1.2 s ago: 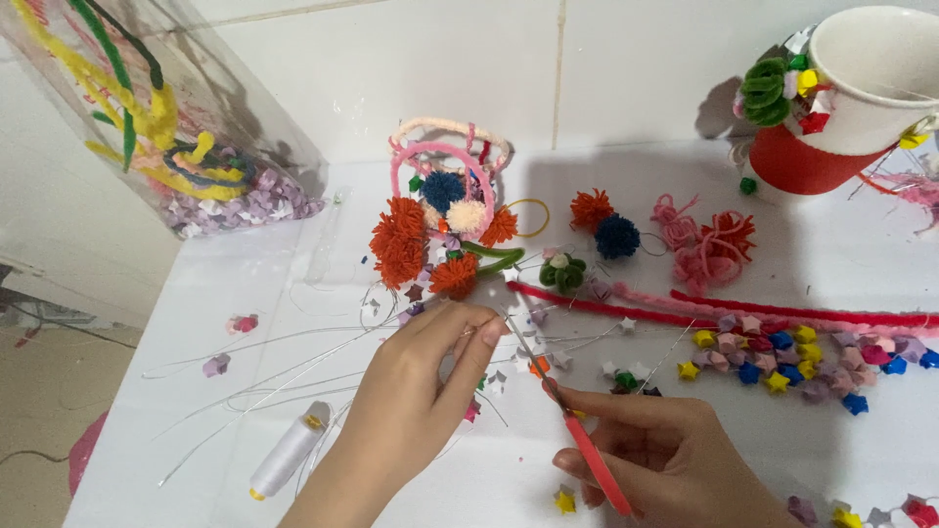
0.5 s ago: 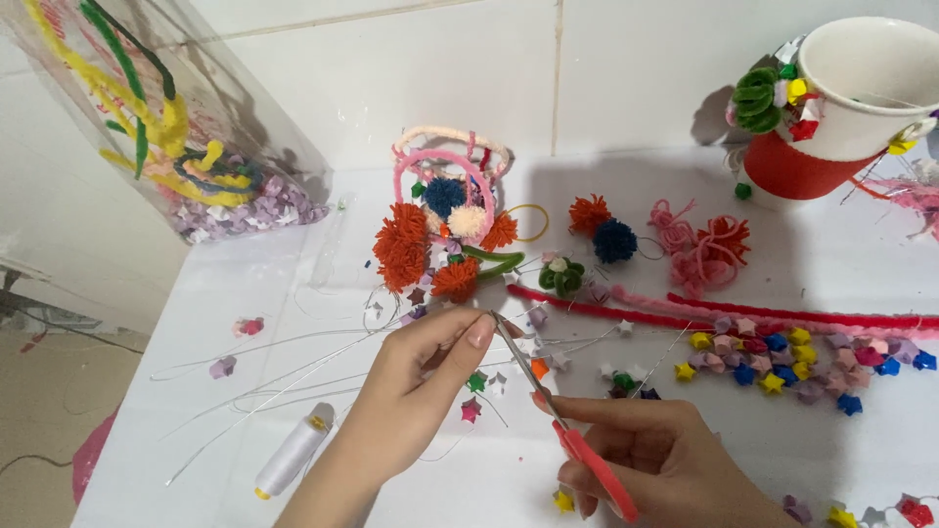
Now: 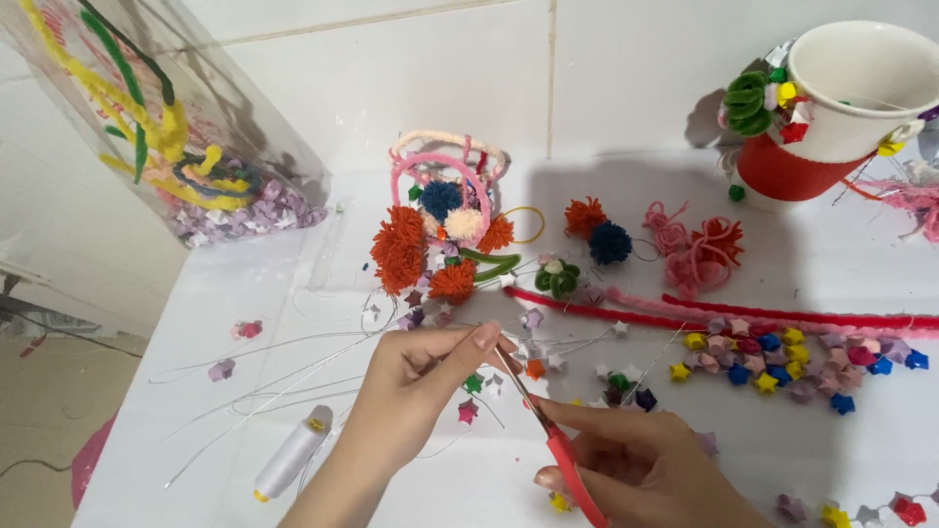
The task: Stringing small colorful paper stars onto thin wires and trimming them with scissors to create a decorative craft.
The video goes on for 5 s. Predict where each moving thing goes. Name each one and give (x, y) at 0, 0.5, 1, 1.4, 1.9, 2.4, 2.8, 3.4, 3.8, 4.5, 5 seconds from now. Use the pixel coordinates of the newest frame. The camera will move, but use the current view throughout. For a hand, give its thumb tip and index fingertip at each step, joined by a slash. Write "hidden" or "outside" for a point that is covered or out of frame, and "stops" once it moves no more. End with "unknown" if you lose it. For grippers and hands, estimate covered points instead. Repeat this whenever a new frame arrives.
red-handled scissors: (550, 430) (547, 429) (544, 428) (543, 428) (543, 429) (551, 415) (563, 412) (572, 402) (574, 408) (606, 440) (606, 447)
short thin silver wire: (496, 337) (491, 334) (490, 334) (489, 334) (489, 333) (496, 322) (503, 318) (479, 276) (470, 285) (524, 318) (534, 332)
left hand: (492, 330)/(516, 366) (489, 322)/(516, 362) (487, 323)/(517, 363) (487, 321)/(519, 363) (487, 326)/(513, 370) (479, 312)/(485, 388) (489, 329)/(510, 342) (462, 312)/(486, 295) (468, 310)/(484, 315) (503, 348)/(504, 348) (502, 351)/(511, 345)
right hand: (542, 476)/(526, 397) (541, 472)/(529, 392) (540, 469)/(528, 395) (537, 471)/(525, 395) (540, 468)/(526, 395) (545, 461)/(530, 392) (559, 449)/(524, 399) (573, 459)/(539, 380) (567, 469)/(547, 389) (578, 519)/(582, 471) outside/(564, 461)

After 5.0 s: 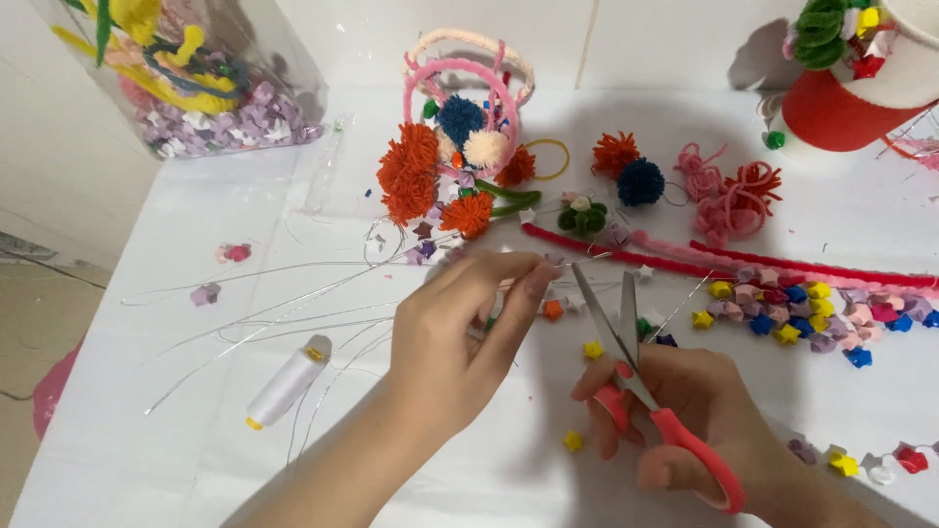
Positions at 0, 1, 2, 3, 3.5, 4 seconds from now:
red-handled scissors: (638, 384) (620, 336) (627, 286) (626, 290) stops
short thin silver wire: (575, 261) (585, 266) (590, 230) stops
left hand: (538, 280)/(547, 275) (555, 284)/(565, 288) (568, 230)/(577, 229) (571, 241)/(578, 235) (566, 241)/(576, 249) (569, 242)/(575, 258)
right hand: (660, 468)/(583, 399) (598, 387)/(585, 357) (600, 321)/(589, 303) (602, 321)/(591, 304) (600, 326)/(589, 303) (590, 332)/(584, 309)

